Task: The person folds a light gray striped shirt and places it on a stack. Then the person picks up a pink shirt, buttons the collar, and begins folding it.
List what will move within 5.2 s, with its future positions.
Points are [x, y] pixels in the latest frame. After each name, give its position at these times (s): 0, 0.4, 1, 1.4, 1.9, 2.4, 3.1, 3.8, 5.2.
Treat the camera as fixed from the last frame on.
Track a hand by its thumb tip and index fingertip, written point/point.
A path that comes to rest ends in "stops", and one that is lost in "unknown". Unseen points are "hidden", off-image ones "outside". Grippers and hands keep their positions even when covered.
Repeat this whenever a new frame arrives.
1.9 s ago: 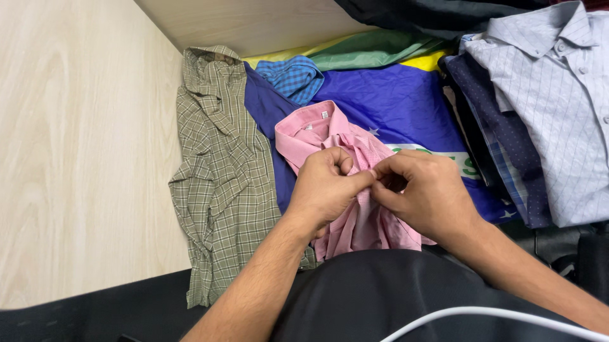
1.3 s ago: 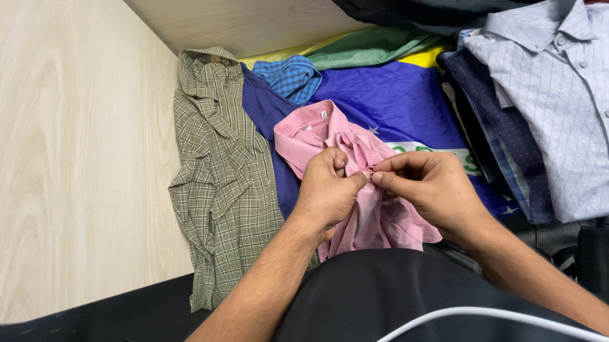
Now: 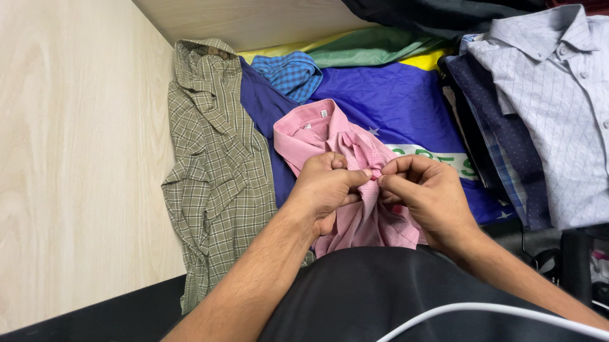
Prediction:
pink button-up shirt: [367, 190] [371, 191] [365, 191] [361, 189] [351, 188] [354, 181] [359, 180] [367, 180] [357, 188]
left hand: [366, 172]/[344, 169] [371, 174]/[345, 170] [367, 175]/[345, 169] [367, 165]/[341, 163] [330, 140]/[320, 138] [348, 176]/[342, 179] [357, 143]/[362, 143] [362, 146]/[359, 143] [354, 171]/[360, 175]
right hand: [383, 178]/[382, 175] [387, 178]/[385, 175] [379, 169]/[377, 174] [379, 169]/[377, 175] [381, 175]/[379, 176] [401, 127]/[393, 131] [387, 139]/[380, 133] [382, 142]/[380, 131] [369, 172]/[367, 153]

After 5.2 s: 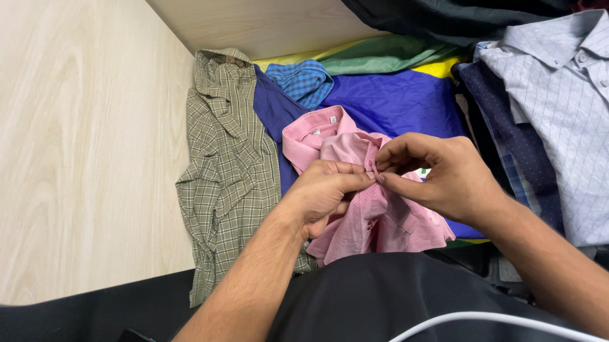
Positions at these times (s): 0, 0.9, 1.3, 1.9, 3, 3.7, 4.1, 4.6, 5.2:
pink button-up shirt: [371, 194] [368, 192] [373, 190] [387, 186] [376, 188] [380, 184] [372, 183] [380, 180] [375, 185]
left hand: [369, 177]/[375, 181] [370, 172]/[377, 182] [371, 158]/[376, 166] [380, 193]/[370, 175] [375, 143]/[384, 155] [377, 149]/[369, 156] [358, 146]/[359, 145] [368, 157]/[366, 150] [371, 152]/[361, 139]
right hand: [384, 178]/[383, 160] [378, 175]/[386, 157] [384, 162]/[390, 145] [424, 140]/[416, 145] [388, 164]/[379, 163] [403, 148]/[394, 153] [408, 151]/[404, 133] [445, 135]/[448, 121] [437, 120]/[437, 107]

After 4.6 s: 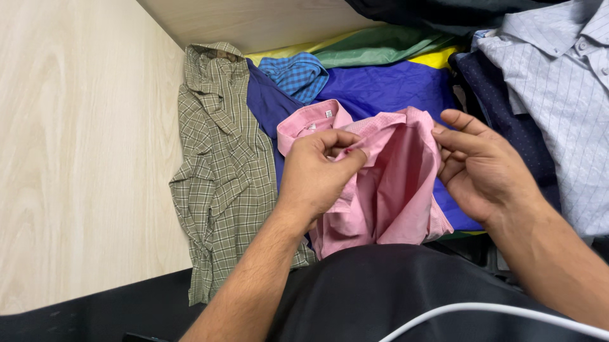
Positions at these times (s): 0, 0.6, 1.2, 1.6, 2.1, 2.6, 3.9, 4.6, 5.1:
pink button-up shirt: [375, 176] [370, 180] [369, 184] [370, 187] [373, 185] [355, 177] [388, 201] [374, 230] [384, 257]
left hand: [361, 153]/[360, 146] [365, 147]/[354, 135] [373, 163]/[373, 156] [360, 171]/[355, 155] [363, 179]/[359, 141] [374, 257]/[383, 250] [366, 209]/[380, 204] [351, 250]/[356, 215] [306, 255]/[304, 237]
right hand: [439, 127]/[442, 113] [430, 112]/[430, 99] [405, 150]/[396, 138] [413, 168]/[408, 163] [428, 177]/[426, 165] [384, 182]/[395, 165] [391, 191]/[389, 169] [428, 219]/[413, 208] [448, 226]/[428, 197]

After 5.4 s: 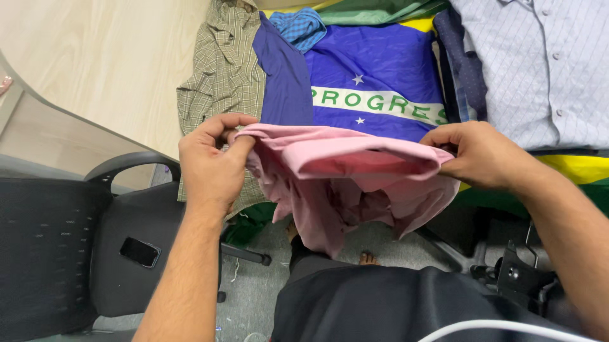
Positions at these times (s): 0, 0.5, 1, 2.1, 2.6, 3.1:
pink button-up shirt: [347, 185] [353, 177] [365, 163] [365, 157] [325, 138] [356, 158]
left hand: [254, 129]/[256, 118] [230, 105]/[228, 111] [253, 109]/[248, 109] [233, 173]/[213, 163] [154, 76]/[159, 72] [297, 72]/[278, 37]
right hand: [425, 165]/[416, 149] [470, 108]/[460, 105] [502, 66]/[493, 66] [483, 111]/[488, 96] [470, 70]/[477, 58] [438, 87]/[443, 77]

